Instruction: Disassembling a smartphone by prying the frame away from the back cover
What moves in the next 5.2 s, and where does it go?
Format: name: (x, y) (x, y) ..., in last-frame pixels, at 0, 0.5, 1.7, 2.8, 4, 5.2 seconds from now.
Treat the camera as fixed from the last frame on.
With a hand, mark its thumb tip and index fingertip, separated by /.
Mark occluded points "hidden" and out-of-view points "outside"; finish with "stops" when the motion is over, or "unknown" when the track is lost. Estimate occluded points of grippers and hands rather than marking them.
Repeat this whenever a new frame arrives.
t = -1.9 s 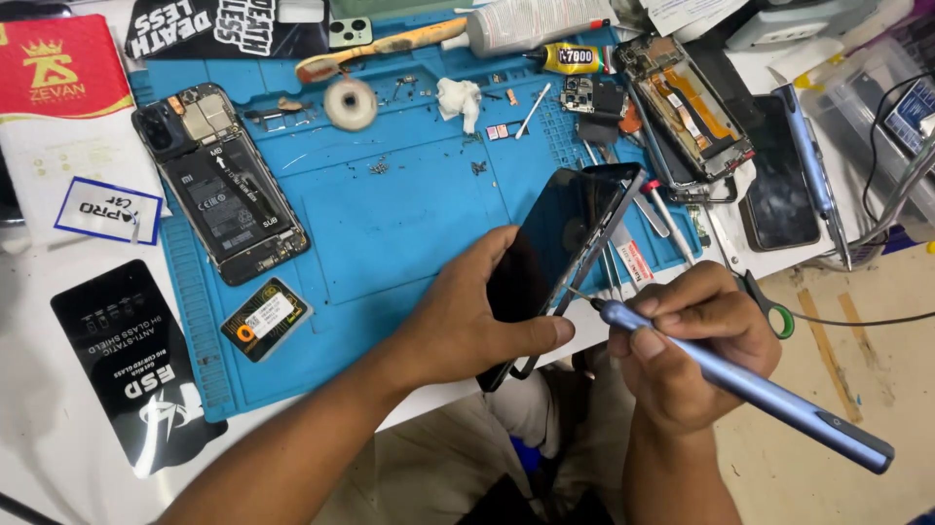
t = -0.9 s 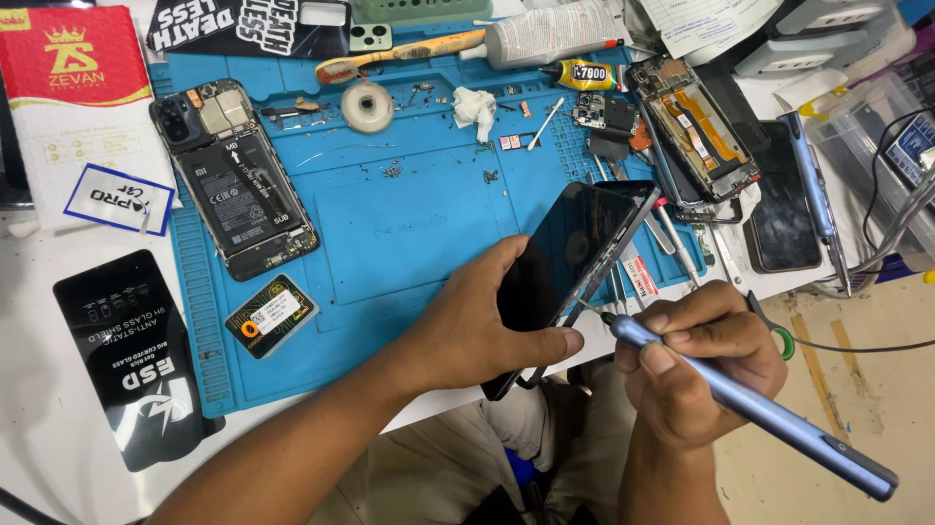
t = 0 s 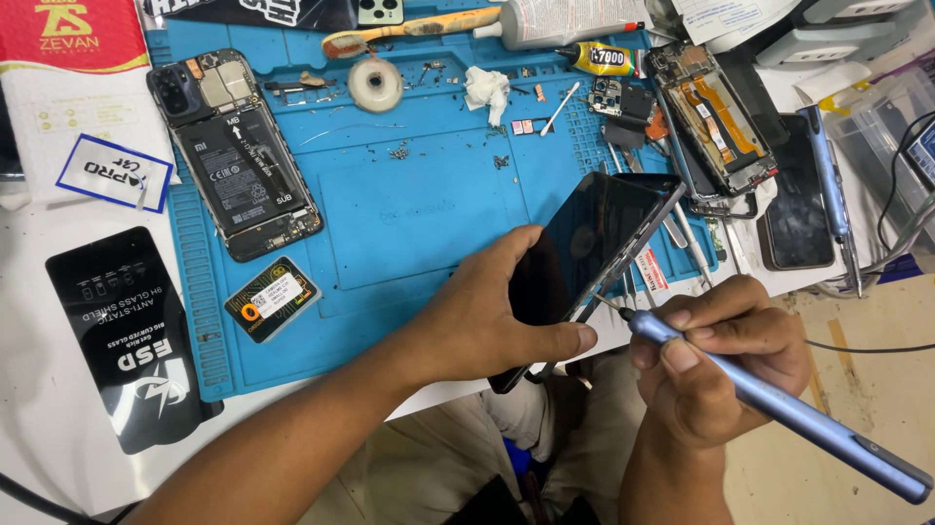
black smartphone with loosened blue-grey frame: (587, 267) (587, 268) (584, 265) (585, 269) (608, 294) (594, 302)
blue pen-shaped rotary tool: (770, 400) (771, 399) (761, 391) (770, 402) (693, 380) (728, 402)
left hand: (589, 337)/(559, 270) (590, 338)/(560, 271) (589, 334)/(547, 284) (588, 337)/(550, 279) (591, 334)/(606, 324) (583, 343)/(584, 320)
right hand: (682, 341)/(697, 344) (684, 341)/(702, 343) (685, 334)/(706, 338) (683, 347)/(704, 349) (763, 401)/(722, 385) (674, 379)/(700, 366)

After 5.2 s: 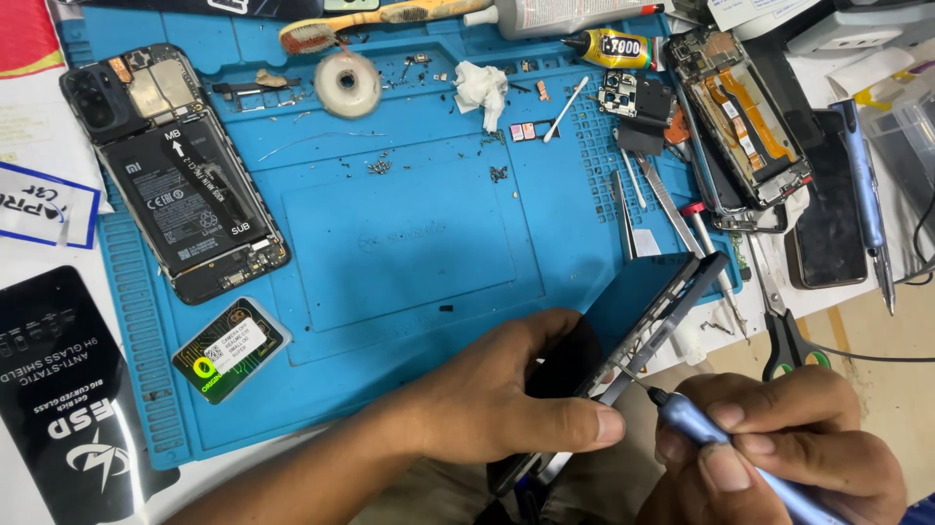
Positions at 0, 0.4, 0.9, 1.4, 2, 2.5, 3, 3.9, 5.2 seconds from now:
black smartphone with loosened blue-grey frame: (617, 357) (613, 358) (610, 357) (607, 354) (609, 344) (592, 328) (658, 411) (610, 364) (587, 296)
blue pen-shaped rotary tool: (789, 499) (793, 504) (784, 503) (776, 488) (787, 487) outside (871, 459) outside (880, 179)
left hand: (608, 420)/(602, 370) (608, 421)/(605, 368) (608, 413)/(607, 363) (609, 406)/(601, 366) (613, 402)/(606, 363) (596, 389)/(598, 318) (620, 512)/(627, 395) (619, 427)/(629, 350) (604, 381)/(579, 313)
right hand: (716, 457)/(752, 450) (712, 451)/(752, 451) (705, 443)/(745, 451) (713, 440)/(744, 440) (725, 425)/(754, 436) outside/(931, 509) (885, 435)/(846, 446) outside/(932, 251) (891, 144)/(903, 167)

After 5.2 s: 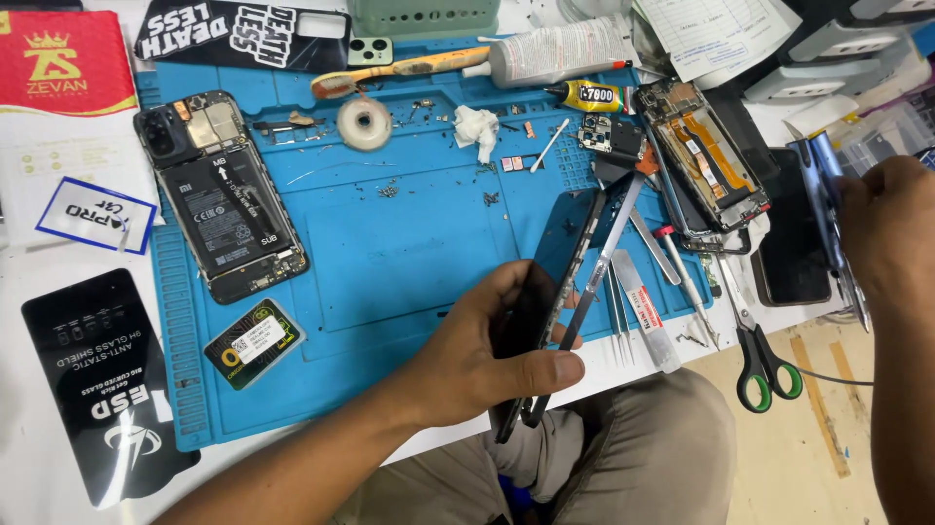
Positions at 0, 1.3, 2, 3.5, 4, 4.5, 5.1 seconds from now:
black smartphone with loosened blue-grey frame: (562, 299) (588, 327) (589, 329) (579, 321) stops
left hand: (574, 366)/(558, 316) (593, 421)/(581, 318) (597, 425)/(576, 334) (594, 407)/(574, 320) (592, 407)/(569, 322) (596, 410)/(578, 323) (598, 411)/(570, 342)
right hand: (849, 181)/(861, 201) (603, 357)/(611, 348) (611, 354)/(617, 345) (608, 345)/(627, 336) (609, 345)/(626, 339) (611, 347)/(649, 347) (610, 347)/(636, 350)

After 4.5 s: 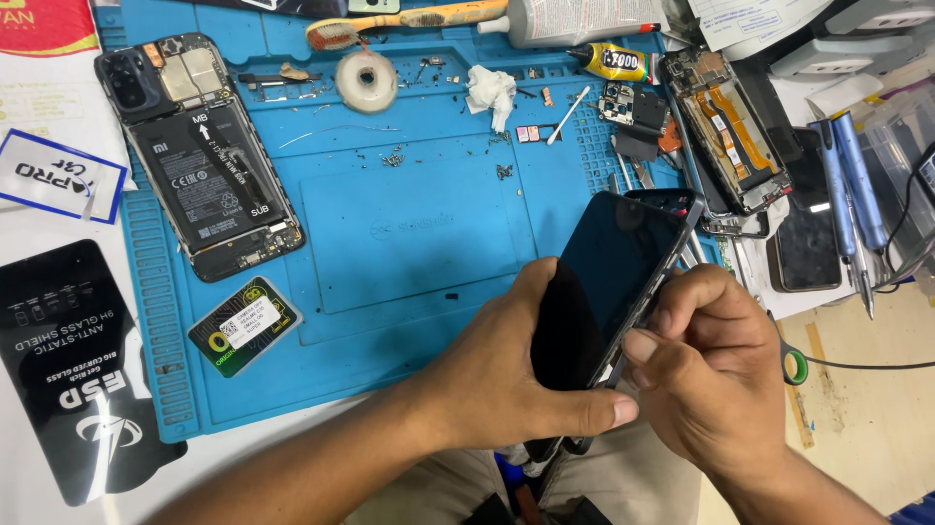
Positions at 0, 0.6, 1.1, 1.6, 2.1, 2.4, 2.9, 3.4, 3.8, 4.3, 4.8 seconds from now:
black smartphone with loosened blue-grey frame: (606, 309) (608, 310) (606, 313) (573, 269) (593, 303) (611, 320) (610, 325) (608, 323) (611, 326) stops
long metal tweezers: (614, 184) (614, 184) (614, 184) (614, 184) (753, 242) (816, 391) (785, 412) (763, 394) (767, 395) stops
left hand: (627, 406)/(599, 309) (628, 408)/(594, 331) (624, 405)/(597, 302) (601, 345)/(574, 278) (617, 389)/(580, 309) (623, 410)/(595, 323) (622, 411)/(593, 327) (626, 410)/(591, 361) (628, 412)/(589, 366) (632, 417)/(581, 370) (630, 415)/(581, 370)
right hand: (635, 337)/(678, 337) (634, 336)/(662, 340) (640, 341)/(662, 331) (665, 320)/(663, 307) (738, 311)/(728, 306) (748, 376)/(801, 368) (694, 385)/(725, 387) (690, 375)/(735, 379) stops

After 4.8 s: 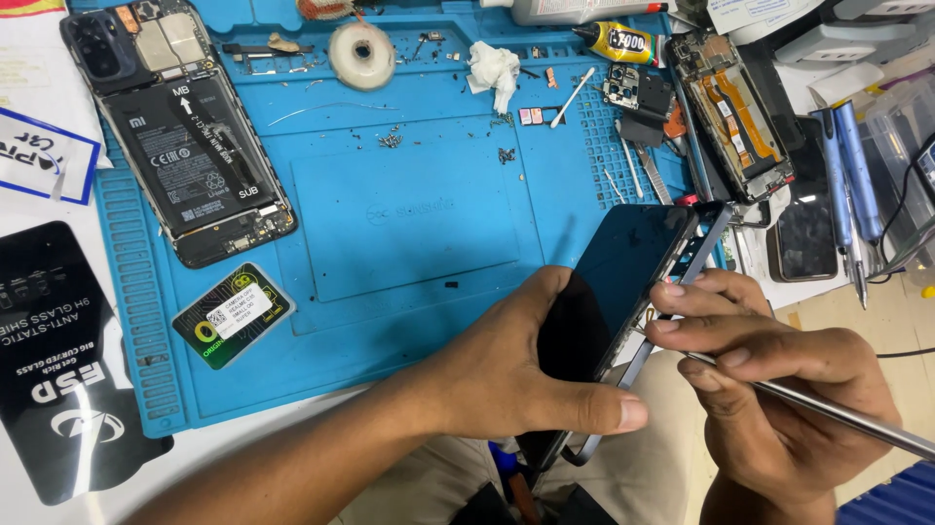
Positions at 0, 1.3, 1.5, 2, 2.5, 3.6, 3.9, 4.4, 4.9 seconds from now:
long metal tweezers: (796, 397) (820, 382) (817, 382) (817, 386) (815, 391) (804, 378) (804, 379) (803, 381) (795, 387)
left hand: (641, 410)/(588, 363) (634, 406)/(606, 338) (629, 408)/(608, 329) (633, 409)/(604, 336) (629, 409)/(616, 314) (625, 402)/(605, 323) (624, 404)/(610, 318) (626, 405)/(619, 313) (627, 405)/(610, 331)

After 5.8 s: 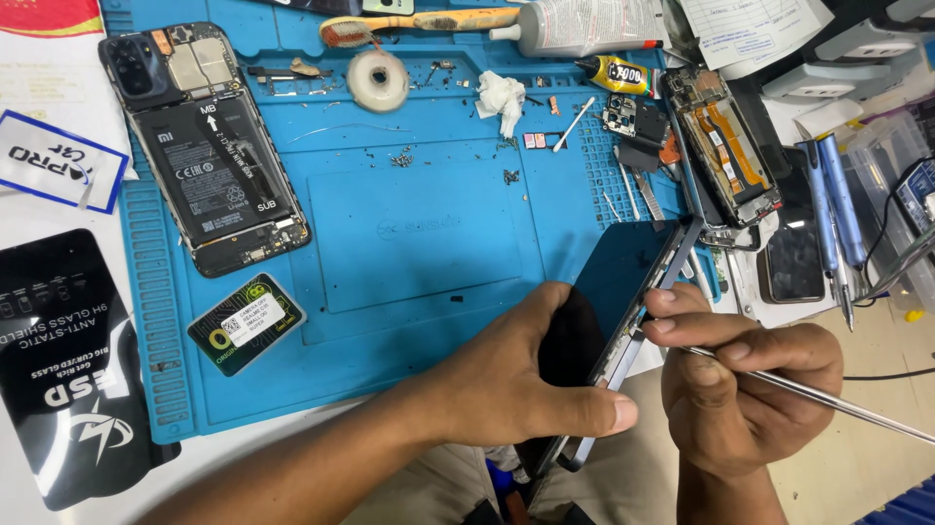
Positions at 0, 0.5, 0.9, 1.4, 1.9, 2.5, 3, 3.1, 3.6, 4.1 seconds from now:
long metal tweezers: (795, 388) (791, 391) (795, 396) (791, 396) (789, 403) (805, 380) (811, 378) (812, 380) (808, 418) (800, 413)
left hand: (628, 410)/(593, 350) (625, 412)/(602, 335) (627, 413)/(602, 338) (626, 412)/(606, 333) (626, 412)/(611, 327) (626, 414)/(599, 339) (627, 413)/(594, 343) (626, 413)/(596, 340) stops
right hand: (711, 360)/(742, 358) (703, 363)/(737, 362) (713, 377)/(740, 368) (703, 373)/(730, 364) (693, 372)/(724, 370) (714, 366)/(741, 357) (733, 372)/(755, 358) (729, 370)/(757, 361) (698, 382)/(733, 377) (694, 373)/(728, 372)

